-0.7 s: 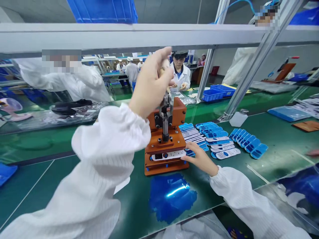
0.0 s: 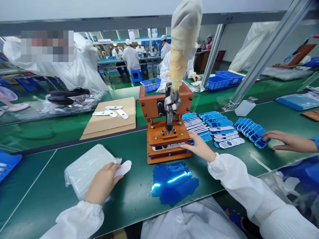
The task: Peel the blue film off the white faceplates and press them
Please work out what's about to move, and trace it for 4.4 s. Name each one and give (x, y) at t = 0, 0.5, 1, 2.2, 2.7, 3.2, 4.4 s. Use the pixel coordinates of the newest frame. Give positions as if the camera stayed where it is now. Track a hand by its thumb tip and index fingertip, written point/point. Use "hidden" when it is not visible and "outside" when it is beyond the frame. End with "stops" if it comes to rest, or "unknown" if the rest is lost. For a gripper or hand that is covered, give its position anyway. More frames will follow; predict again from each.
white oblong faceplate: (119, 171) (124, 180) (165, 178) (167, 147) (168, 147) hidden (113, 121)
cloth-wrapped press lever: (182, 43) (182, 43) (182, 43) (182, 43) (182, 43) (176, 127) (167, 70)
left hand: (121, 175)/(121, 170) (131, 180)/(133, 174) (172, 183)/(164, 188) (152, 156)/(153, 147) (145, 155)/(143, 145) (138, 154)/(142, 152) (107, 119)/(112, 126)
right hand: (181, 144)/(180, 136) (194, 151)/(192, 146) (172, 185)/(166, 169) (178, 145)/(177, 138) (198, 125)/(193, 122) (152, 139)/(168, 132) (191, 188)/(187, 172)

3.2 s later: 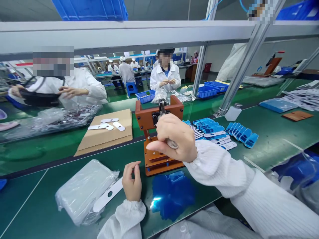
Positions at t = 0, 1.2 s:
cloth-wrapped press lever: (171, 138) (161, 85)
left hand: (137, 167)/(141, 164) (104, 133)/(110, 140)
right hand: (150, 152)/(164, 144) (192, 198)/(187, 182)

